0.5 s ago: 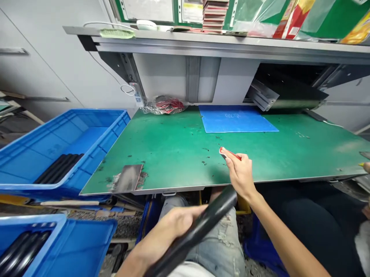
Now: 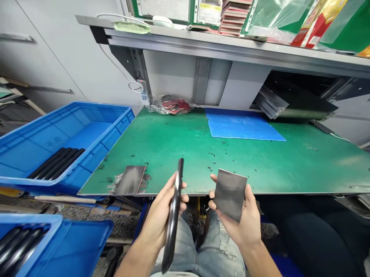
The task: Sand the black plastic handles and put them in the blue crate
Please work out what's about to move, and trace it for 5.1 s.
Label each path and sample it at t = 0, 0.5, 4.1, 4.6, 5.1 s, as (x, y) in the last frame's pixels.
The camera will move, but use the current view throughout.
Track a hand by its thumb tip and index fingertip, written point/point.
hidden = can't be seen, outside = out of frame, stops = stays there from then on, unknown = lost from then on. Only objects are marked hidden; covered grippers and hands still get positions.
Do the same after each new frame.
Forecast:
red and grey sanding pad: (230, 195) (178, 239) (222, 215) (179, 253) hidden
black plastic handle: (174, 215) (181, 218) (174, 187) (179, 181) (184, 210)
left hand: (180, 182)/(178, 171) (188, 200)/(191, 183) (171, 165)/(177, 162) (173, 164)/(180, 160) (186, 184)/(198, 182)
right hand: (246, 186)/(219, 177) (192, 218)/(181, 206) (225, 224)/(212, 203) outside unknown

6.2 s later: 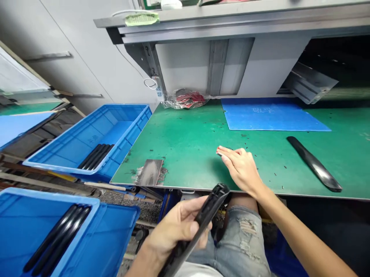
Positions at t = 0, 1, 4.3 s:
red and grey sanding pad: (224, 152) (252, 161) (197, 153)
black plastic handle: (197, 229) (148, 171) (162, 167)
left hand: (198, 210)/(209, 189) (156, 182)/(161, 180) (122, 193)/(124, 183)
right hand: (226, 162)/(217, 155) (241, 163)/(255, 148) (166, 179)/(159, 171)

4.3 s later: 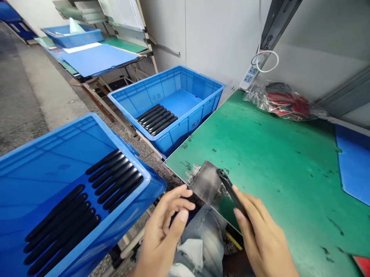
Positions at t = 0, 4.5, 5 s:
left hand: (185, 209)/(186, 190) outside unknown

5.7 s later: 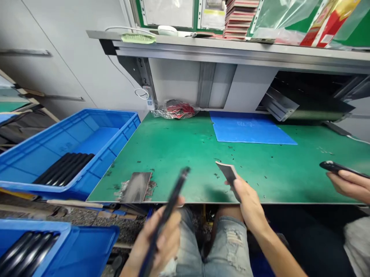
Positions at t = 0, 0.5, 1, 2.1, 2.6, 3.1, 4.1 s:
red and grey sanding pad: (230, 178) (229, 192) (209, 170) (210, 235) (206, 253) (208, 195) hidden
black plastic handle: (165, 222) (176, 221) (180, 235) (165, 195) (162, 199) (157, 206) (157, 206)
left hand: (165, 215)/(182, 204) (183, 191)/(177, 178) (189, 228)/(194, 232) (156, 172)/(154, 183) (154, 178)/(152, 188) (151, 184)/(147, 197) (146, 180)/(142, 195)
right hand: (238, 179)/(224, 168) (234, 195)/(221, 181) (210, 174)/(205, 164) (209, 230)/(203, 227) (202, 267)/(209, 247) (200, 210)/(199, 201) unknown

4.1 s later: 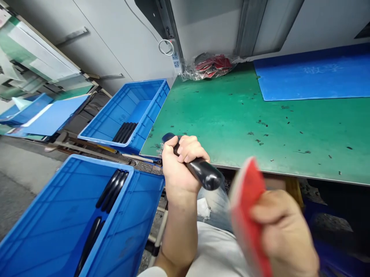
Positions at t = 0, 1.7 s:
black plastic handle: (192, 162) (200, 151)
left hand: (179, 137)/(177, 150) (201, 132)/(199, 132)

